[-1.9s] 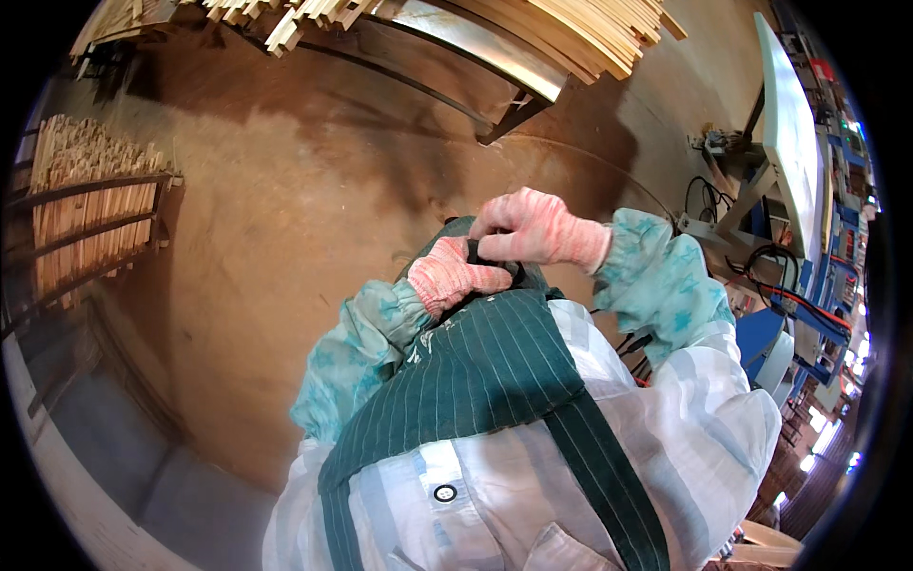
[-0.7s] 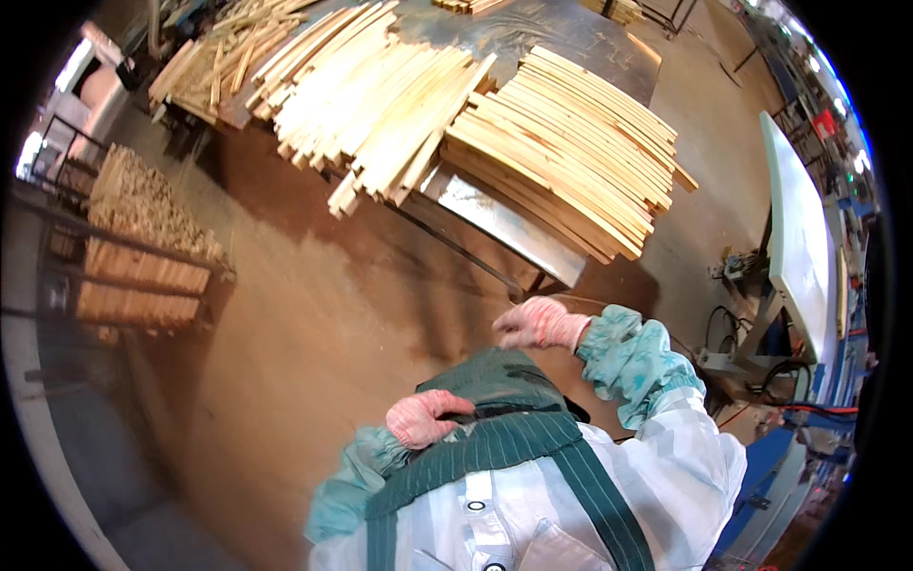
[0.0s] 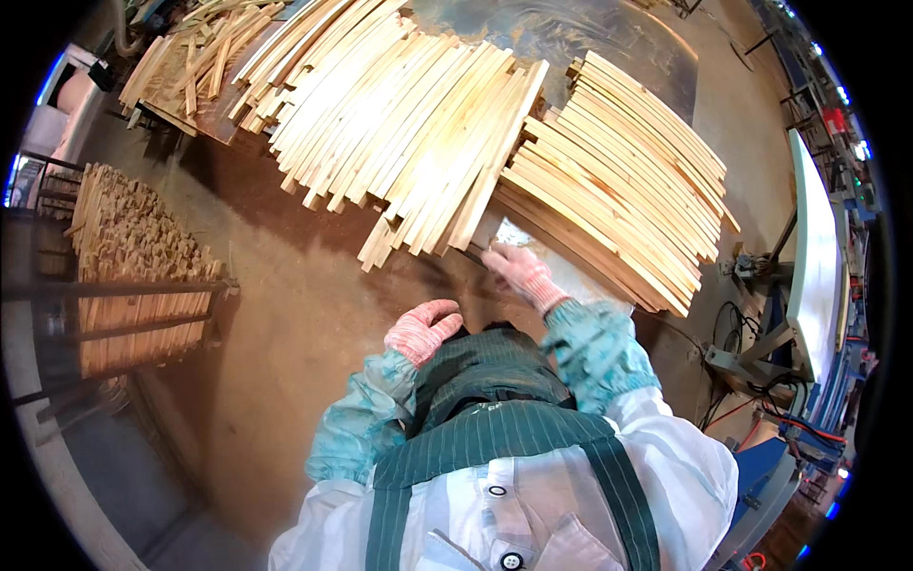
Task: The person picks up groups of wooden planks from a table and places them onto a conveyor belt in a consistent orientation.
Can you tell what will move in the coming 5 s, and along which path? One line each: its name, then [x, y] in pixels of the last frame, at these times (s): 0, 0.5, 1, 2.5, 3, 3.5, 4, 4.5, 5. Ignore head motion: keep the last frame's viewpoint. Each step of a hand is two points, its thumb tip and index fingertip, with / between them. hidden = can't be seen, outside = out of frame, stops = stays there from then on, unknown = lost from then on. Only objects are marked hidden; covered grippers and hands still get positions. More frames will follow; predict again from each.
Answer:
bundle of pale wooden planks: [459, 150] [459, 150] [459, 150] [425, 170] [407, 183] [394, 212] [456, 240] [711, 453] [780, 435]
left hand: [457, 319]/[452, 308] [404, 265]/[405, 256] [317, 252]/[324, 246] [341, 223]/[352, 221] [329, 235]/[351, 234] [324, 219]/[363, 227] [323, 223]/[365, 227] [670, 416]/[680, 411] [775, 400]/[768, 413]
right hand: [484, 254]/[491, 254] [460, 208]/[489, 195] [468, 229]/[504, 225] [472, 277]/[470, 270] [437, 243]/[460, 238] [464, 276]/[450, 271] [522, 330]/[507, 301] [698, 526]/[702, 506] [746, 522]/[745, 510]

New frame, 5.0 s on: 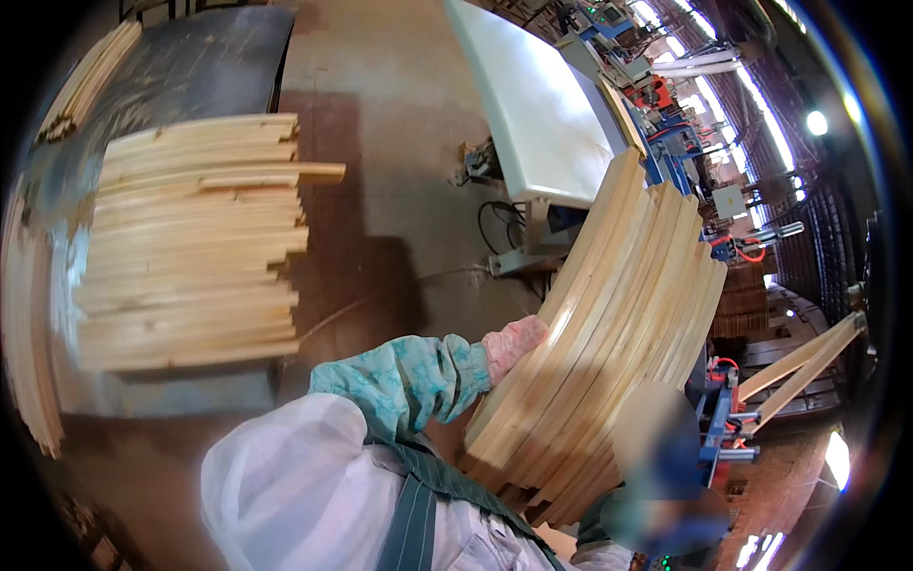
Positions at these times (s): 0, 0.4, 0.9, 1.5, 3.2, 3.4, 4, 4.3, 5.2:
bundle of pale wooden planks: [606, 335] [590, 204] [532, 122] [541, 96] [606, 90] [585, 93] [593, 84] [609, 89] [582, 70]
left hand: [541, 327]/[554, 336] [554, 148]/[571, 173] [507, 65]/[503, 72] [520, 52]/[523, 58] [628, 101]/[631, 117] [631, 107]/[636, 120] [639, 109]/[641, 119] [624, 92]/[633, 114] [542, 30]/[557, 40]
right hand: [654, 420]/[643, 406] [653, 285]/[641, 276] [584, 153]/[573, 149] [563, 126]/[557, 127] [603, 79]/[610, 92] [574, 108]/[588, 117] [615, 63]/[614, 79] [609, 53]/[613, 70] [543, 48]/[534, 59]

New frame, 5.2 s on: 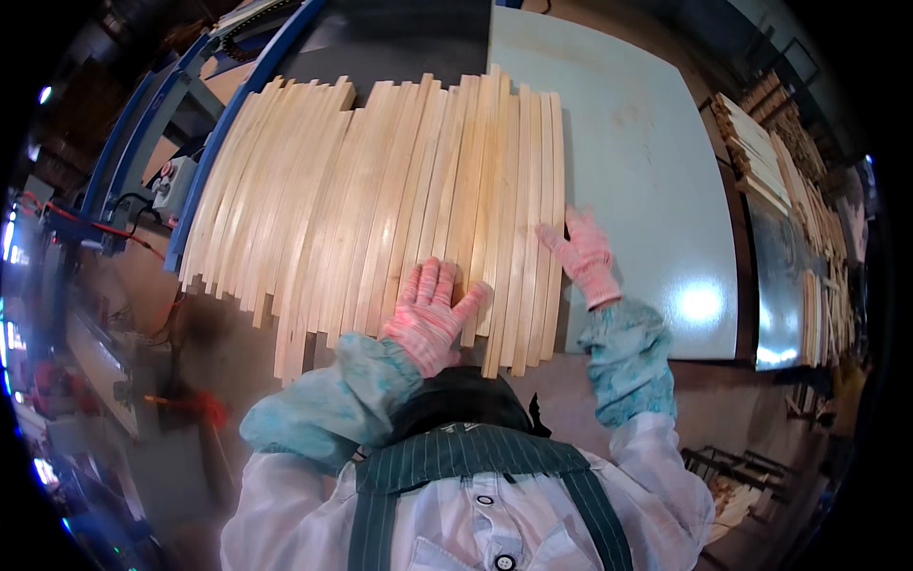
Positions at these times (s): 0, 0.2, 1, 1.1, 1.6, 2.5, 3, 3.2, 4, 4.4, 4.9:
bundle of pale wooden planks: [442, 214] [436, 211] [391, 211] stops
small bunch of wooden planks: [525, 221] [527, 210] [559, 188] [555, 186] [571, 178] [579, 210] stops
wide wooden plank: hidden hidden hidden hidden [318, 281] [312, 240] [298, 216] [278, 203] [274, 245] [299, 225] [308, 223]
left hand: [463, 340]/[476, 279] [481, 319]/[503, 282] [540, 365]/[560, 312] [498, 348]/[506, 309] [298, 383]/[319, 389] [286, 361]/[282, 375] [266, 305]/[260, 259] [247, 306]/[241, 255] [260, 322]/[253, 285] [280, 311]/[274, 267] [286, 303]/[281, 256]
right hand: [540, 233]/[568, 205] [541, 236]/[570, 212] [544, 212]/[579, 167] [537, 215]/[568, 167] [554, 216]/[586, 177] [520, 269]/[554, 237] [485, 272]/[515, 233] [516, 265]/[549, 226] [484, 262]/[512, 222] [485, 238]/[512, 223] [541, 269]/[575, 241]

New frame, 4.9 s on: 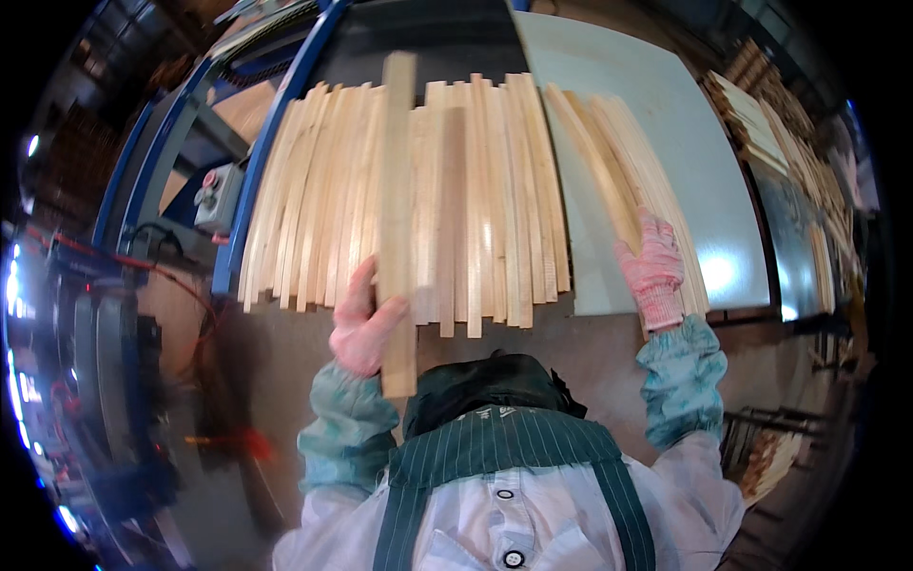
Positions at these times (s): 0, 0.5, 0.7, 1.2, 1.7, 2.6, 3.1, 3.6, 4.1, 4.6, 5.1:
small bunch of wooden planks: [631, 186] [631, 186] [631, 186] [631, 186] [621, 210] [606, 219] [553, 152] [553, 152] [553, 152] hidden hidden
wide wooden plank: [397, 221] [401, 246] [401, 246] [401, 246] [401, 246] hidden hidden hidden hidden hidden hidden
single wooden plank: [628, 200] [631, 194] [663, 225] [716, 229] [673, 231] [646, 253] [748, 280] [790, 255] [778, 204] [751, 164] [758, 166]
left hand: [399, 301]/[380, 255] [221, 207]/[214, 198] [201, 209]/[187, 195] [227, 186]/[200, 170] [608, 236]/[575, 198] [605, 249]/[574, 225] [727, 249]/[754, 224] [769, 273]/[770, 246] [750, 211]/[739, 193] [717, 114]/[711, 101] [656, 64]/[649, 66]
right hand: [620, 241]/[641, 214] [609, 238]/[614, 219] [646, 251]/[657, 225] [704, 284]/[734, 241] [673, 253]/[684, 232] [655, 265]/[664, 238] [773, 308]/[776, 277] [792, 263]/[782, 264] [781, 198]/[777, 204] [750, 155]/[748, 162] [752, 157]/[753, 173]

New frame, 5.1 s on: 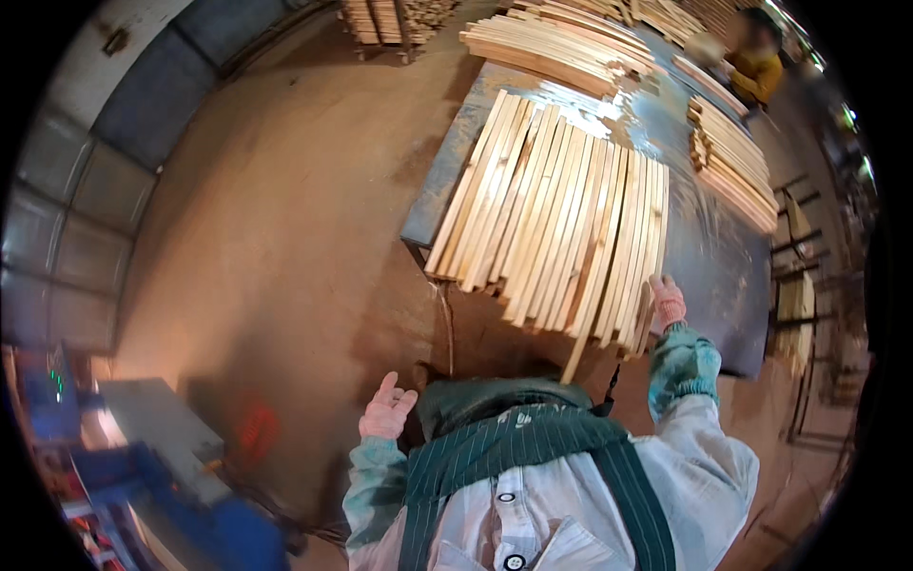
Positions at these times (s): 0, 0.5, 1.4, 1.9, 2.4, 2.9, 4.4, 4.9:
left hand: [407, 395]/[393, 378] [328, 244]/[323, 221] [299, 122]/[301, 121] [452, 38]/[458, 39] [561, 37]/[576, 33] [560, 38]/[574, 39] [561, 37]/[573, 46] [570, 48]/[582, 52]
right hand: [647, 281]/[653, 282] [651, 258]/[679, 263] [423, 87]/[433, 90] [517, 64]/[523, 72] [568, 43]/[577, 55] [583, 43]/[591, 54] [500, 77]/[499, 96] [502, 74]/[499, 94]

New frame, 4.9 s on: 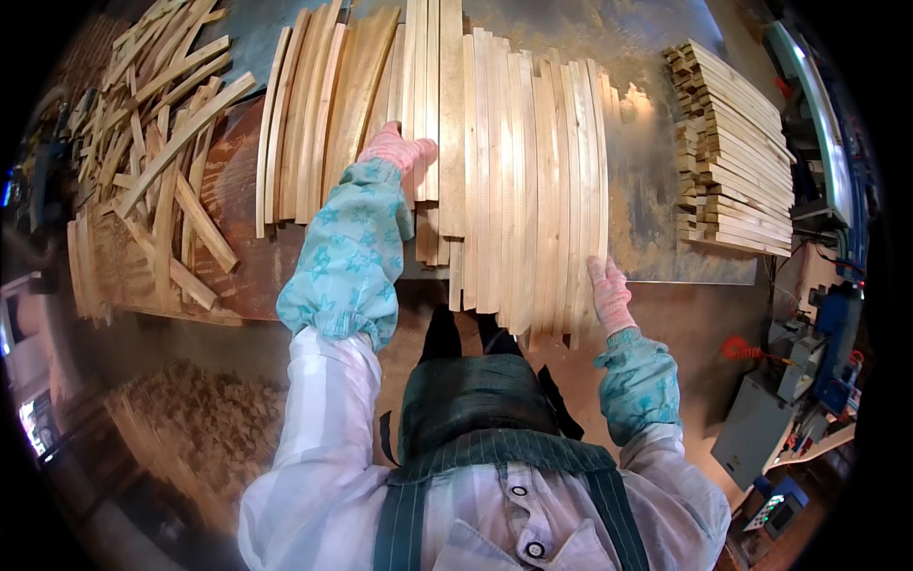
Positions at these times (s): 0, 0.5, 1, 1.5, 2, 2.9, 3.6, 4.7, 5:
bundle of pale wooden planks: [528, 186] [528, 186] [528, 186] [528, 186] [528, 186] [503, 186] [521, 211] [522, 277] [519, 310]
left hand: [431, 146]/[390, 128] [452, 213]/[427, 210] [466, 240]/[419, 219] [444, 251]/[406, 231] [432, 149]/[383, 130] [421, 266]/[393, 245] [461, 252]/[435, 226] [434, 296]/[459, 289] [443, 350]/[464, 335]
right hand: [588, 259]/[603, 253] [584, 255]/[593, 247] [584, 255]/[594, 246] [583, 259]/[592, 251] [584, 263]/[596, 251] [581, 255]/[583, 239] [595, 277]/[598, 261] [609, 306]/[584, 292] [607, 358]/[582, 333]

